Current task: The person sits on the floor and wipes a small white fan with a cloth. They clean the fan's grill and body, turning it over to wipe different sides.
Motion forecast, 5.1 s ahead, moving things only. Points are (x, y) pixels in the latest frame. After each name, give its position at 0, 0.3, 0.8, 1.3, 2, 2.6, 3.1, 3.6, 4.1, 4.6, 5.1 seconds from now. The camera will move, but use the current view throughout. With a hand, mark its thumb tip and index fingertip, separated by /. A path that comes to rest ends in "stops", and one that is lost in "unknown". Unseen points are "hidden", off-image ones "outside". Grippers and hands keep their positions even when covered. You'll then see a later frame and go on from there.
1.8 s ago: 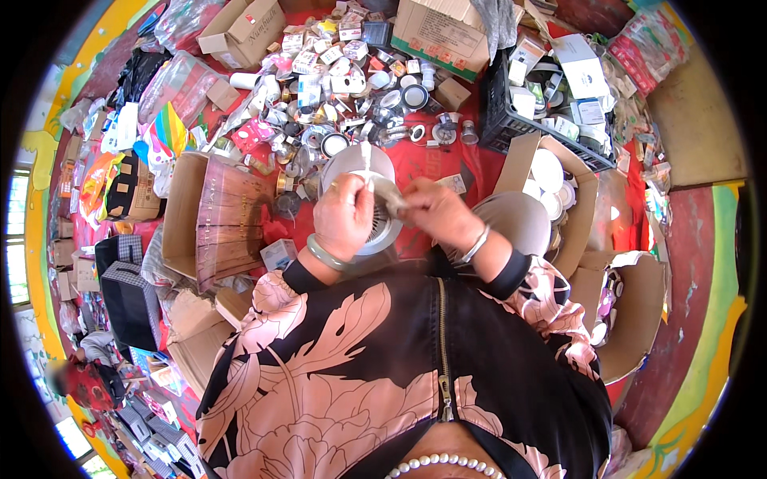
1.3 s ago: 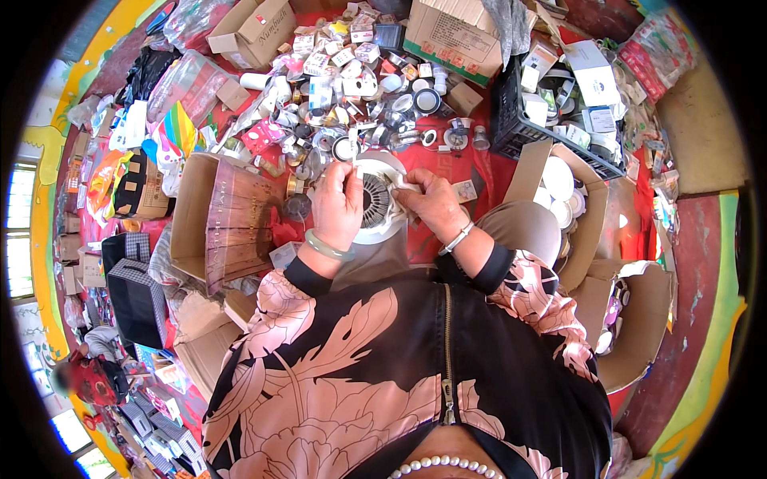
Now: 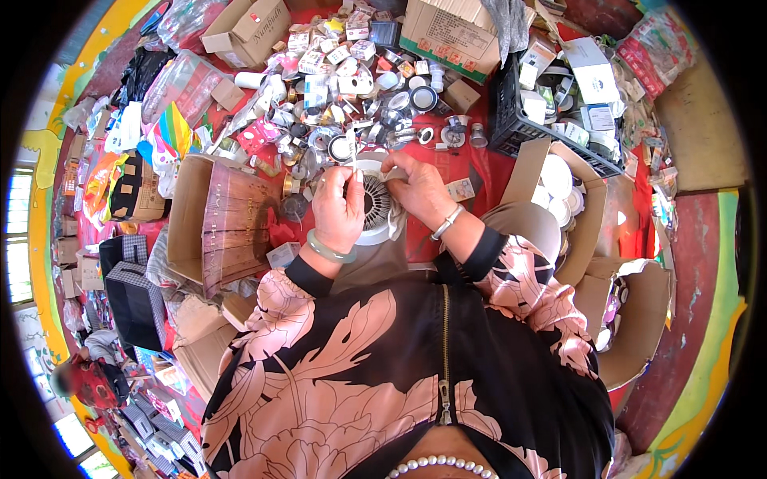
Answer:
off-white wiping cloth: (391, 175) (375, 158) (395, 181) (394, 193) (376, 174) (382, 218) (379, 232) (382, 219) (393, 177) (398, 199) (386, 211)
left hand: (357, 175)/(352, 178) (362, 176)/(356, 177) (359, 177)/(354, 177) (349, 176)/(345, 179) (341, 168)/(337, 174) (340, 172)/(336, 176) (340, 167)/(337, 173) (340, 170)/(337, 175) (343, 170)/(338, 176) stops
right hand: (391, 184)/(385, 171) (375, 165)/(372, 156) (392, 185)/(391, 166) (392, 195)/(392, 185) (385, 181)/(387, 174) (383, 237)/(377, 228) (384, 212)/(383, 205) (389, 200)/(388, 195) (391, 200)/(385, 195) (387, 225)/(384, 217) (385, 233)/(382, 225)

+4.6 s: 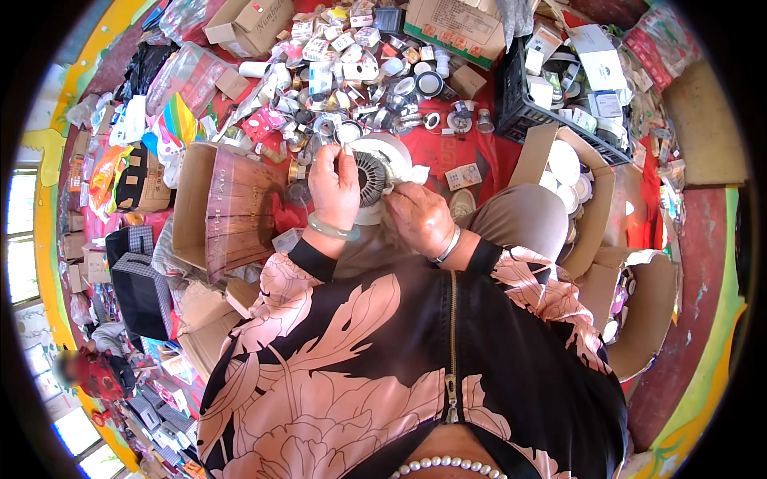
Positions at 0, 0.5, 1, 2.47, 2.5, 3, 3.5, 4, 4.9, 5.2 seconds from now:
small white fan with dark ribbed grill: (368, 180) (372, 178) (369, 178) (378, 208) (380, 208) (381, 210) (382, 213) (379, 213) (361, 213) (362, 212)
off-white wiping cloth: (403, 180) (390, 192) (396, 194) (425, 193) (426, 198) (401, 187) (410, 203) (411, 208) (380, 181) (383, 185)
left hand: (347, 149)/(344, 154) (350, 147)/(346, 154) (348, 148)/(344, 157) (377, 188)/(369, 188) (378, 188)/(371, 188) (378, 193)/(372, 195) (379, 198)/(374, 199) (374, 199)/(369, 200) (342, 194)/(342, 195) (344, 194)/(345, 193)
right hand: (392, 206)/(388, 198) (390, 214)/(387, 206) (395, 186)/(396, 181) (425, 183)/(419, 175) (421, 187)/(415, 179) (399, 189)/(394, 182) (399, 189)/(394, 187) (402, 197)/(400, 194) (387, 211)/(371, 191) (391, 214)/(379, 196)

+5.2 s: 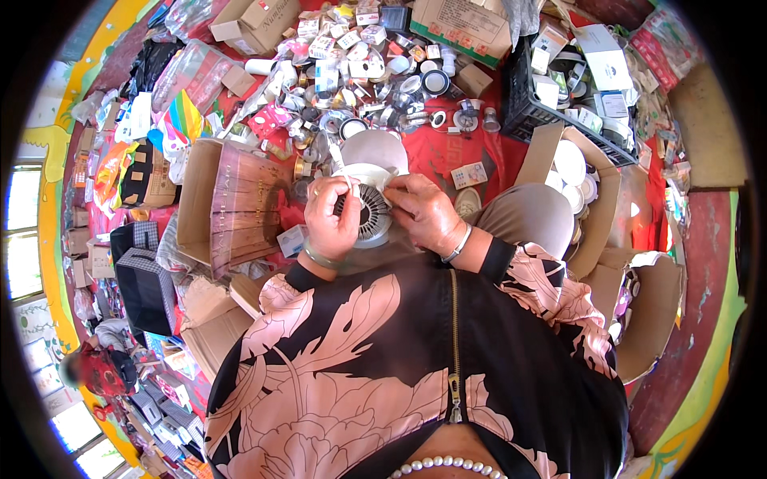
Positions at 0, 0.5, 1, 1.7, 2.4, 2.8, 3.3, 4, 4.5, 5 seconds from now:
small white fan with dark ribbed grill: (367, 208) (365, 208) (355, 199) (358, 194) stops
off-white wiping cloth: (388, 182) (385, 186) (425, 180) (394, 210) (394, 210) (389, 209) (391, 211) (399, 201) (394, 184) (392, 198)
left hand: (349, 191)/(350, 189) (352, 190)/(348, 190) (322, 178)/(326, 179) (377, 206)/(344, 169) (379, 203)/(346, 169) (375, 201)/(342, 169) (376, 201)/(344, 168) (368, 203)/(341, 170) (375, 204)/(344, 170) (373, 200)/(345, 164)
right hand: (396, 211)/(385, 193) (386, 190)/(386, 183) (429, 154)/(425, 147) (383, 186)/(386, 179) (389, 190)/(397, 187) (389, 194)/(392, 185) (390, 190)/(395, 187) (400, 186)/(398, 180) (392, 173)/(388, 171) (389, 180)/(384, 172)

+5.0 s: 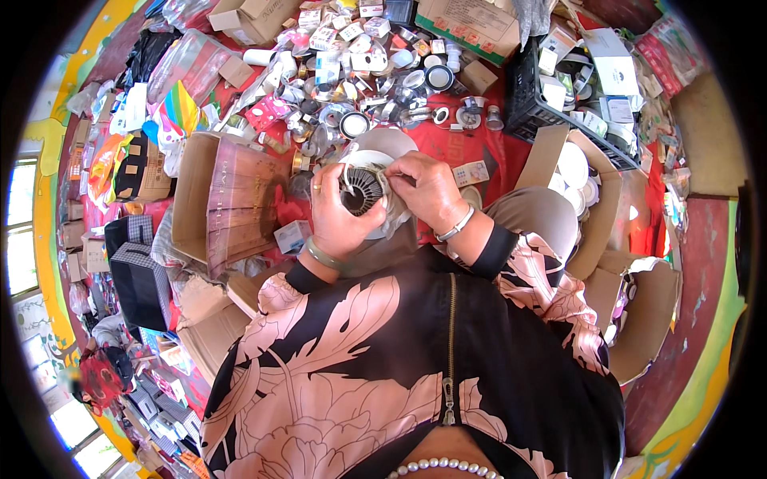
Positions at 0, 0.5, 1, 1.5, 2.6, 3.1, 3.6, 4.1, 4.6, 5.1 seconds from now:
small white fan with dark ribbed grill: (363, 192) (373, 197) (373, 199) (379, 200) (385, 200) (357, 196) stops
off-white wiping cloth: (397, 201) (409, 208) (390, 190) (396, 182) (395, 175) (440, 139) (386, 180) (391, 188) (379, 168) (382, 179)
left hand: (377, 202)/(348, 165) (388, 210)/(358, 170) (390, 210)/(360, 171) (395, 212)/(367, 171) (398, 209)/(375, 171) (368, 203)/(332, 174) (374, 203)/(338, 172) stops
right hand: (394, 182)/(390, 174) (396, 183)/(383, 176) (387, 165)/(380, 160) (394, 175)/(388, 174) (398, 170)/(389, 168) (446, 120)/(440, 119) (379, 174)/(384, 168) (388, 177)/(391, 172) (378, 172)/(379, 161) (386, 176)/(383, 163)

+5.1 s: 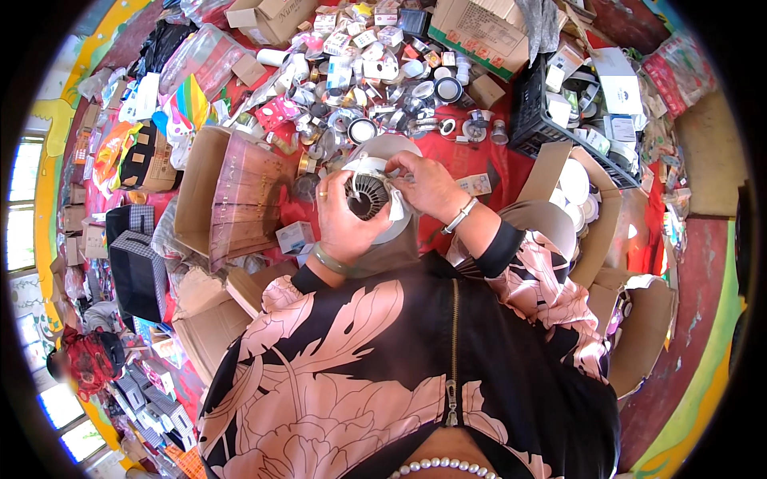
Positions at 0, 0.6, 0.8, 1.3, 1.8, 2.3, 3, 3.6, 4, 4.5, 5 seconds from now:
small white fan with dark ribbed grill: (368, 196) (368, 198) (363, 196) (360, 182) (362, 183) (368, 186) (370, 186) (373, 189) (380, 193) (374, 190) (380, 184)
off-white wiping cloth: (388, 183) (386, 177) (398, 194) (389, 153) (404, 168) (396, 144) (397, 165) (396, 166) (412, 172) (417, 156) (420, 165)
left hand: (384, 205)/(352, 172) (386, 206)/(353, 172) (381, 203)/(348, 173) (377, 182)/(342, 162) (376, 186)/(343, 162) (382, 191)/(350, 163) (388, 193)/(354, 162) (391, 194)/(357, 164) (398, 201)/(367, 169) (392, 199)/(360, 164) (395, 191)/(359, 158)
right hand: (392, 181)/(390, 167) (388, 177)/(381, 162) (408, 185)/(400, 167) (396, 188)/(389, 176) (409, 192)/(401, 185) (406, 166)/(394, 157) (397, 176)/(388, 166) (399, 182)/(391, 176) (411, 201)/(401, 184) (404, 190)/(393, 175) (420, 193)/(411, 177)

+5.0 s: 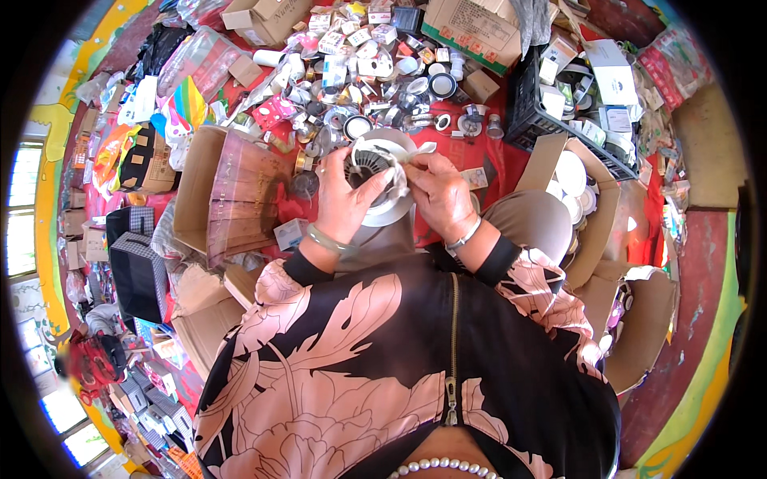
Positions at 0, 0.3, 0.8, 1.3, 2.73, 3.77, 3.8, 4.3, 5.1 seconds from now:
small white fan with dark ribbed grill: (373, 176) (374, 180) (378, 179) (376, 172) (411, 136) (444, 117) (446, 115) (462, 120) (468, 128)
off-white wiping cloth: (412, 156) (411, 149) (370, 232) (425, 169) (394, 187) (503, 145) (508, 146) (463, 209) (464, 217)
left hand: (387, 182)/(352, 151) (381, 206)/(372, 142) (378, 192)/(367, 148) (388, 180)/(353, 148) (372, 131)/(392, 122) (392, 122)/(417, 109) (392, 121)/(418, 107) (411, 128)/(433, 104) (415, 136)/(438, 118)
right hand: (413, 184)/(404, 168) (410, 181)/(401, 165) (388, 238)/(379, 228) (407, 199)/(402, 189) (416, 194)/(405, 185) (460, 173)/(463, 161) (462, 172)/(469, 156) (465, 171)/(493, 123) (469, 179)/(495, 130)

